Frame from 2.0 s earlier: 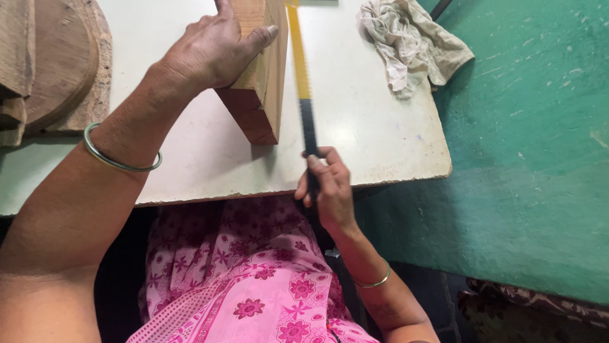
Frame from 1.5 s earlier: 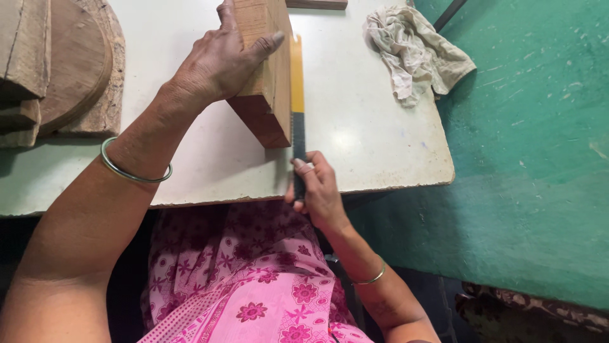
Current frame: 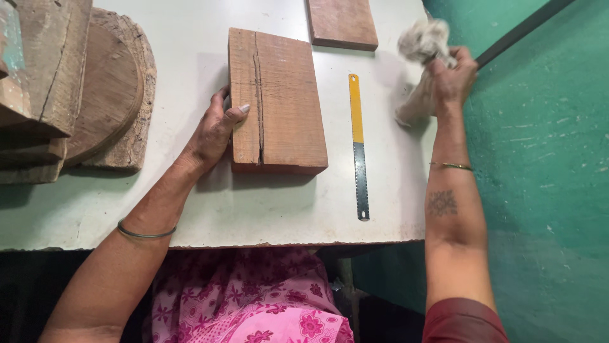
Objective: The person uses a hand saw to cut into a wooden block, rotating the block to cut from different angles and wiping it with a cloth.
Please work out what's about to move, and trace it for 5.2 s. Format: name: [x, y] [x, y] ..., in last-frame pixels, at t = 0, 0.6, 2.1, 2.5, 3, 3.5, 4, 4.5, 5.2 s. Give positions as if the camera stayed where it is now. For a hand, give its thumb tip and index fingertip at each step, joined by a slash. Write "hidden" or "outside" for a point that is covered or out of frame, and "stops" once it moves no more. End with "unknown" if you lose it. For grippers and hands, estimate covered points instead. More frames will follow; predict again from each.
thick light wooden block with crack: [276, 101] [273, 99] [271, 102] [275, 103] [282, 83] [283, 127] [282, 130] [281, 124] [248, 112]
crumpled off-white cloth: [422, 62] [269, 106] [258, 140] [382, 100] [474, 157] [428, 122] [352, 89] [341, 119] [273, 256]
left hand: [246, 108]/[231, 86] [227, 91]/[247, 87] [208, 91]/[245, 86] [258, 111]/[232, 93] [271, 88]/[258, 50] [278, 151]/[286, 140] [272, 161]/[290, 143] [274, 149]/[271, 109] [231, 100]/[208, 73]
right hand: [432, 60]/[439, 53] [289, 92]/[275, 74] [305, 132]/[291, 130] [415, 105]/[407, 86] [501, 171]/[509, 150] [446, 129]/[454, 95] [364, 68]/[363, 51] [357, 113]/[352, 94] [288, 226]/[271, 208]

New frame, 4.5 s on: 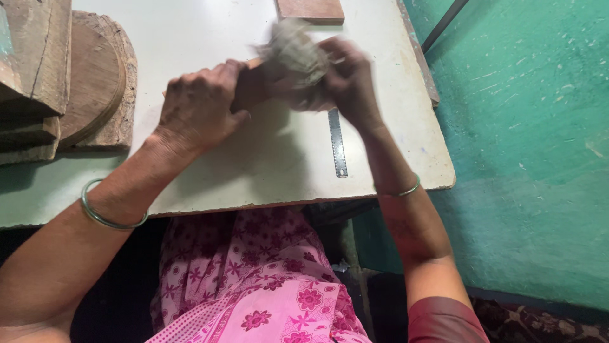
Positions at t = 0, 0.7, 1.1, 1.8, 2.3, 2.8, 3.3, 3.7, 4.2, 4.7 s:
thick light wooden block with crack: [249, 86] [220, 81] [213, 88] [207, 96] [213, 102] [213, 104] [213, 106] [235, 108] [358, 97] [395, 97]
crumpled off-white cloth: [297, 65] [247, 188] [381, 41] [360, 102] [359, 100] [366, 108] [400, 135] [452, 171] [447, 183] [458, 198]
left hand: [246, 110]/[239, 72] [201, 68]/[179, 47] [190, 80]/[160, 64] [169, 90]/[174, 98] [166, 94]/[166, 95] [166, 97]/[164, 96] [179, 103]/[181, 104] [202, 105]/[199, 116] [338, 92]/[320, 95] [385, 92]/[360, 94]
right hand: [318, 69]/[311, 51] [268, 183]/[250, 168] [404, 63]/[403, 43] [374, 100]/[377, 94] [372, 97]/[375, 97] [386, 94]/[383, 107] [452, 103]/[425, 119] [503, 147]/[472, 160] [497, 156]/[469, 168] [507, 173]/[474, 184]

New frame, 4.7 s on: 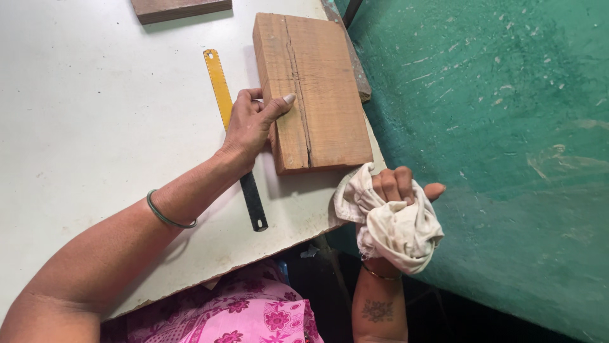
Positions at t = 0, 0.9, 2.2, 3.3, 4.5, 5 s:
crumpled off-white cloth: [392, 221] [384, 206] [6, 133] outside stops
flat dark brown square wooden block: [181, 9] [181, 9] [181, 9] outside [175, 39] [178, 57]
left hand: [289, 97]/[266, 94] [286, 115]/[279, 103] [12, 179]/outside outside outside [193, 35]/outside
right hand: [444, 189]/[409, 204] [432, 176]/[398, 198] [176, 170]/[189, 145] [242, 164]/[226, 130] [229, 158]/[225, 136] [225, 160]/[226, 140]

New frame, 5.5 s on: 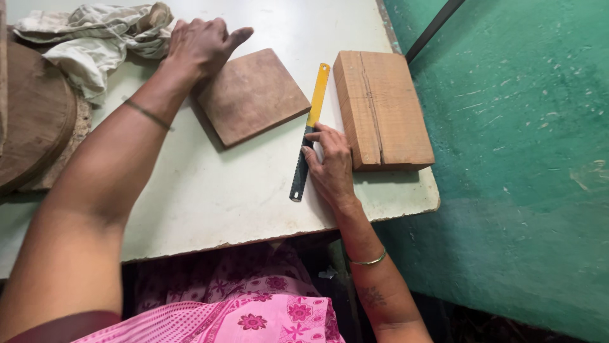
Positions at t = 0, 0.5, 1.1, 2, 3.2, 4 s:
yellow and black hacksaw blade: [310, 129] [312, 129] [319, 128] [303, 133] [247, 128] [243, 119]
flat dark brown square wooden block: [253, 97] [243, 117] [229, 112] [220, 117] [220, 117] [217, 111]
left hand: [251, 35]/[223, 48] [267, 136]/[223, 90] [258, 168]/[261, 114] [316, 234]/[319, 187] [124, 123]/[110, 90] [231, 166]/[140, 110]
right hand: [304, 150]/[307, 139] [296, 153]/[315, 131] [317, 152]/[314, 130] [321, 140]/[321, 129] [287, 149]/[297, 144] [290, 142]/[294, 136]

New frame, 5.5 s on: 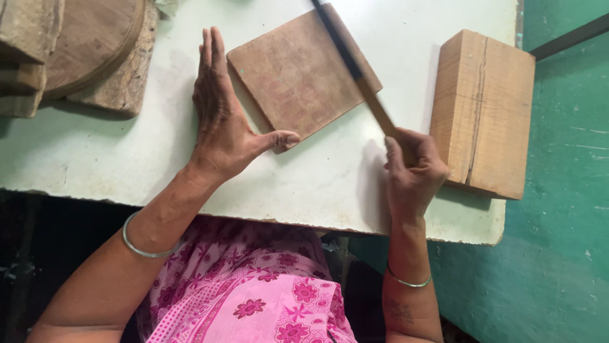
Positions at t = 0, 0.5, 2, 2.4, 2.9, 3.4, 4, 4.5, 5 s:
yellow and black hacksaw blade: [358, 76] [317, 104] [327, 98] [338, 108] outside outside outside outside [344, 98]
flat dark brown square wooden block: [304, 76] [311, 59] [300, 77] [300, 77] [300, 77] [300, 77] [300, 77] [300, 77] [314, 32]
left hand: [299, 146]/[217, 42] [296, 129]/[208, 36] [229, 223]/[198, 166] [128, 277]/[112, 275] [85, 220]/[78, 212] [77, 119]/[75, 112] [96, 90]/[93, 84] [130, 215]/[106, 117] [296, 140]/[233, 8]
right hand: [385, 137]/[394, 132] [377, 141]/[386, 134] [388, 139]/[392, 131] [387, 149]/[390, 144] [395, 55]/[396, 55] outside outside [431, 41]/[428, 35] [397, 150]/[394, 144]

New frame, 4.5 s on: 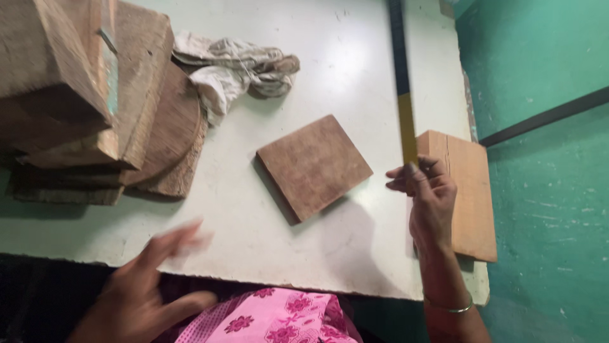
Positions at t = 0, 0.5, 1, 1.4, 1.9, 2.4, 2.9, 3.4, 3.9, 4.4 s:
yellow and black hacksaw blade: [404, 93] [349, 193] [400, 106] [371, 69] [359, 93] [378, 85] [341, 98] [342, 100] [374, 87] [378, 79]
flat dark brown square wooden block: [314, 167] [314, 161] [321, 135] [322, 101] [326, 82] [326, 82] [326, 82] [326, 82] [326, 82] [342, 91]
left hand: [205, 304]/[188, 228] [314, 229]/[275, 145] [327, 149]/[288, 77] [306, 80]/[287, 58] [261, 46]/[262, 42] [254, 43]/[253, 36] [257, 42]/[256, 36] [258, 40]/[259, 36] [259, 40]/[262, 38] [332, 83]/[313, 63]
right hand: [411, 166]/[409, 160] [393, 235]/[390, 228] [428, 169]/[429, 156] [409, 114]/[402, 116] [389, 127]/[389, 128] [389, 128]/[387, 133] [378, 133]/[374, 138] [375, 136]/[373, 142] [388, 127]/[384, 133] [395, 118]/[382, 120]

